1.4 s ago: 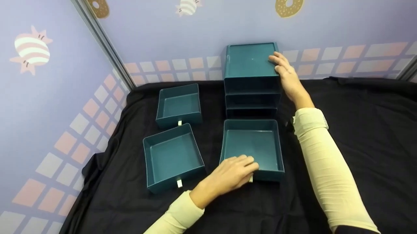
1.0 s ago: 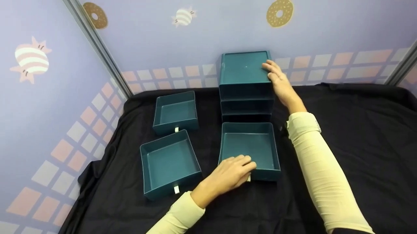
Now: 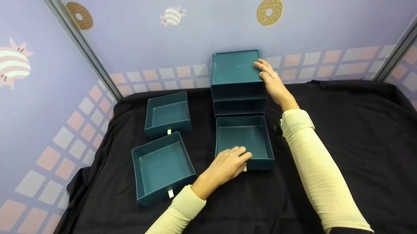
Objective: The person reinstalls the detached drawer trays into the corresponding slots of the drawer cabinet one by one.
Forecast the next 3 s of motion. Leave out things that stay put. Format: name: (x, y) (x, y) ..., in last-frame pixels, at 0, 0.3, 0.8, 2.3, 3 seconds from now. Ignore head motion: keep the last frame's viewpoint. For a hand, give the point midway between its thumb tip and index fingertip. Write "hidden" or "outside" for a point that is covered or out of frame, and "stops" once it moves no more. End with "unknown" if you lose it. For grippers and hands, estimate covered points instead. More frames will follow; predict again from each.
teal drawer tray with white pull tab: (244, 142) (244, 141) (243, 137) (244, 128) (243, 125)
left hand: (244, 158) (244, 155) (244, 149) (244, 136) (242, 134)

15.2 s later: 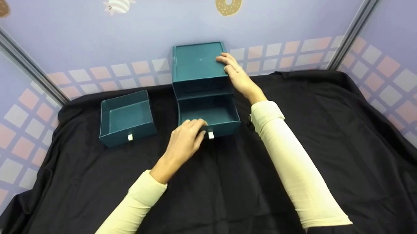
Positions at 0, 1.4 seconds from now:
left hand: (203, 126) (204, 115)

